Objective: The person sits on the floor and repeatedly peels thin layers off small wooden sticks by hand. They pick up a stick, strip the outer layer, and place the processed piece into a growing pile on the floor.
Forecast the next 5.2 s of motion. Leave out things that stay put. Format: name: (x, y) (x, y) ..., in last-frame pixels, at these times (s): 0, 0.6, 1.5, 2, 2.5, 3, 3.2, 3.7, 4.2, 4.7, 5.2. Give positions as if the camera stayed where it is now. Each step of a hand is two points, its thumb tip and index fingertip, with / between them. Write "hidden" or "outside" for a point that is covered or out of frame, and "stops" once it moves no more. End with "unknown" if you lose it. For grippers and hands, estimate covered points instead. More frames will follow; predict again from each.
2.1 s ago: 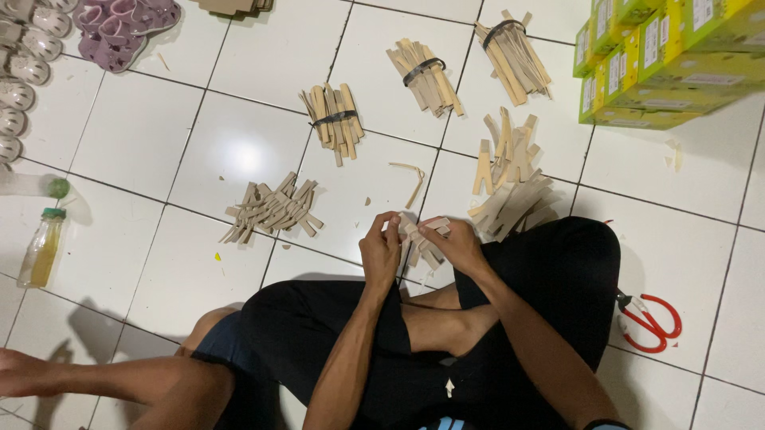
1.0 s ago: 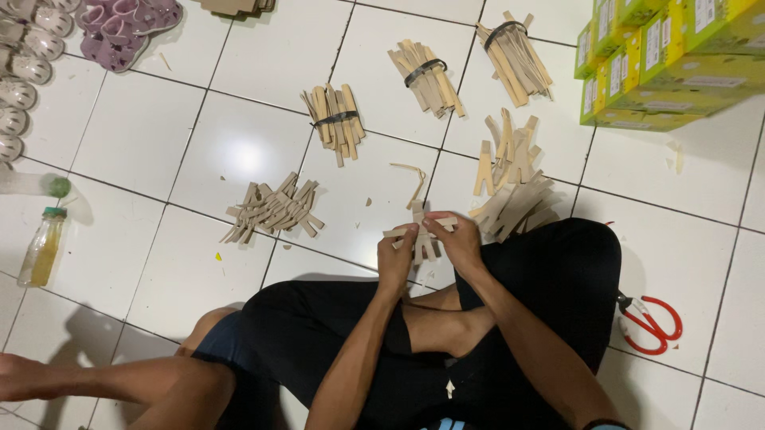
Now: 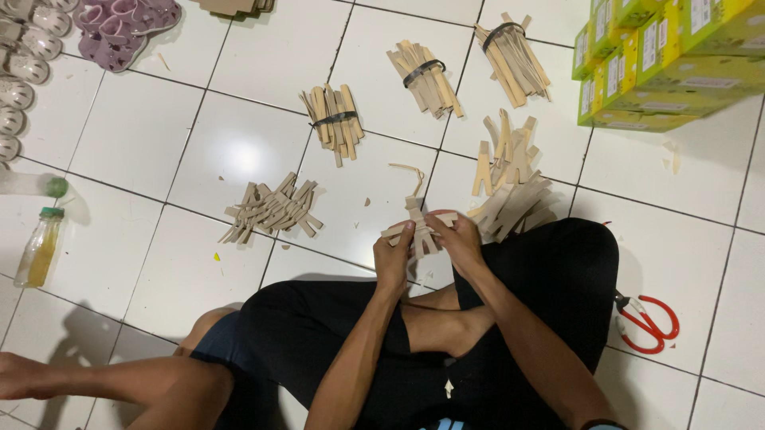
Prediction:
woven beige strip piece: (420, 228) (460, 214) (432, 239) (430, 246) (434, 248) (434, 245) (432, 241) (429, 244) (429, 237) (435, 229) (439, 236)
bent beige strip: (420, 176) (419, 173) (420, 223) (418, 227) (419, 232) (422, 225) (423, 229) (421, 224) (416, 224) (421, 223) hidden
left hand: (414, 220)/(418, 223) (421, 182)/(415, 190) (415, 218)/(416, 216) (413, 221)/(414, 218) (415, 224)/(415, 222) (418, 224)/(419, 218) (421, 234)/(422, 218) (414, 221)/(416, 220) (410, 217)/(412, 216) (420, 220)/(411, 206) (427, 228)/(427, 229)
right hand: (418, 207)/(418, 204) (453, 181)/(447, 183) (423, 219)/(426, 210) (419, 226)/(419, 218) (414, 231)/(415, 224) (418, 224)/(418, 219) (420, 221)/(427, 213) (416, 217)/(416, 209) (421, 214)/(421, 209) (430, 201)/(436, 201) (433, 198)/(432, 199)

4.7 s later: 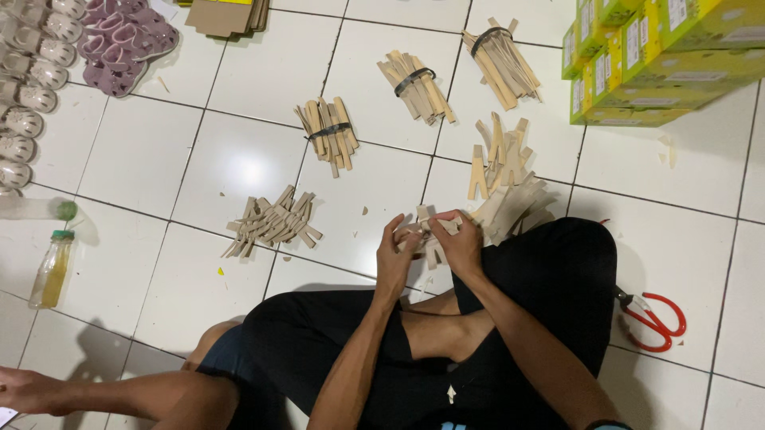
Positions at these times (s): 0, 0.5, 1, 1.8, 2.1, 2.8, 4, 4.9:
woven beige strip piece: (429, 234) (434, 241) (424, 242) (420, 241) (420, 232) (424, 237) (345, 205) (278, 194)
left hand: (415, 227)/(405, 213) (423, 234)/(423, 234) (418, 229)/(421, 234) (408, 222)/(412, 224) (419, 231)/(421, 233) (415, 226)/(421, 234) (323, 201)/(330, 199) outside
right hand: (422, 207)/(428, 207) (425, 205)/(424, 205) (415, 219)/(416, 218) (410, 218)/(418, 218) (419, 206)/(419, 205) (420, 207)/(420, 206) (407, 213)/(403, 213) (422, 212)/(418, 205)

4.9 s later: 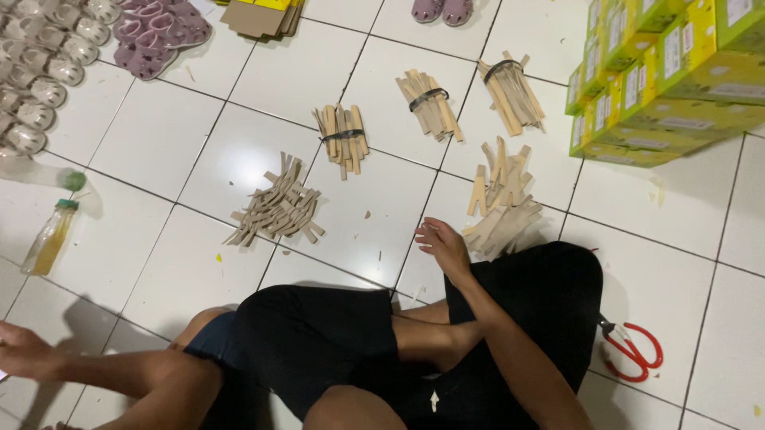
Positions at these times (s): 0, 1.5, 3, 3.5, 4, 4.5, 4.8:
knotted beige strip pair: hidden (418, 226) (420, 242) stops
left hand: outside (419, 248)/(418, 237) (421, 241)/(420, 241) stops
right hand: (420, 216)/(417, 210) (412, 221)/(408, 216) (415, 230)/(414, 223) (414, 233)/(412, 225) (414, 238)/(409, 233) stops

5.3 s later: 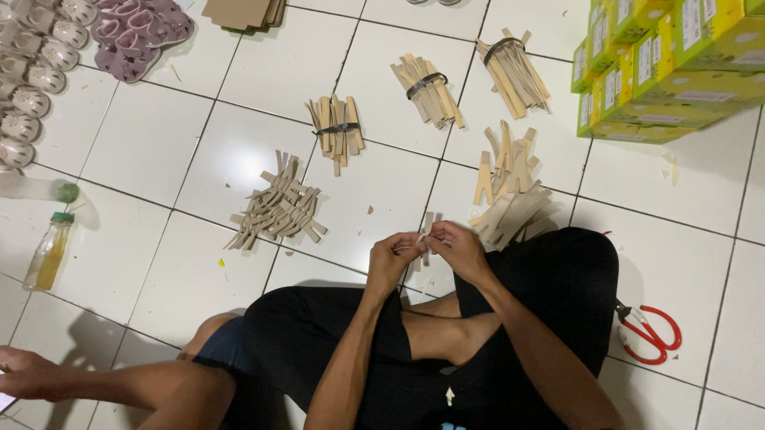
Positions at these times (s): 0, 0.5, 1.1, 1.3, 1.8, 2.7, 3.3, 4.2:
knotted beige strip pair: (426, 239) (421, 246) (422, 243) (423, 246) (427, 245) (427, 235) (380, 177) (388, 185)
left hand: (426, 244)/(424, 237) (422, 249)/(419, 242) (423, 240)/(431, 243) (424, 241)/(434, 244) (427, 244)/(428, 241) (435, 250)/(425, 237) (394, 190)/(379, 183) (422, 228)/(422, 224)
right hand: (414, 231)/(415, 225) (408, 241)/(404, 223) (420, 223)/(410, 223) (415, 236)/(409, 232) (413, 242)/(410, 229) (411, 219)/(420, 216) (409, 97)/(424, 82) (415, 222)/(412, 213)

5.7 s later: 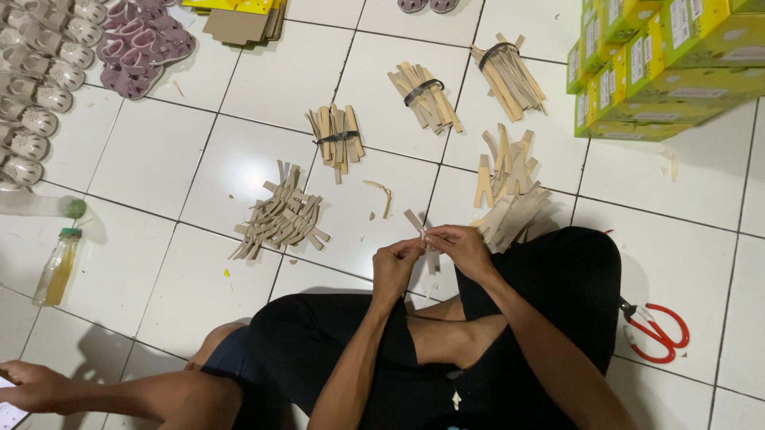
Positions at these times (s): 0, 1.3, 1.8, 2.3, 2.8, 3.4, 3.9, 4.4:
knotted beige strip pair: (424, 239) (420, 245) (423, 243) (424, 244) (430, 250) (425, 245) (420, 221) (408, 194)
left hand: (422, 243)/(423, 238) (420, 240)/(419, 242) (421, 241)/(426, 239) (427, 251)/(425, 241) (434, 258)/(432, 245) (430, 246)/(440, 250) (429, 243)/(409, 225) (426, 242)/(417, 232)
right hand: (416, 231)/(413, 222) (408, 235)/(406, 233) (414, 230)/(406, 231) (414, 231)/(410, 224) (413, 226)/(420, 238) (415, 235)/(412, 238) (407, 208)/(412, 206) (428, 140)/(429, 140)

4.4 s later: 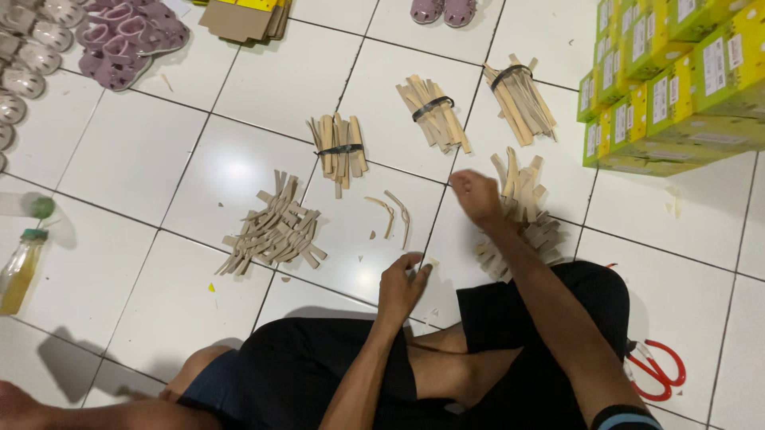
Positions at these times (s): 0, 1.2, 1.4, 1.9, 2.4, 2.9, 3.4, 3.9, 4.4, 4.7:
flat beige strip: hidden (563, 122) (492, 237) (415, 260) (432, 253) (429, 255) (434, 274) (437, 278) (440, 275) (444, 293)
flat beige strip: hidden hidden hidden hidden (538, 114) (504, 188) (445, 285) stops
left hand: (429, 266)/(419, 255) (428, 262)/(426, 256) (437, 267)/(432, 256) (422, 270)/(423, 267) (435, 262)/(432, 259) (430, 252)/(426, 247) (435, 283)/(442, 282) (439, 280)/(439, 271) stops
right hand: (439, 164)/(439, 163) (562, 125)/(563, 126) (479, 244)/(474, 240) (495, 187)/(497, 187) (528, 132)/(540, 119) (485, 151)/(492, 143) (434, 285)/(432, 281) (433, 284)/(427, 275) (433, 281)/(431, 269) (434, 276)/(437, 271)

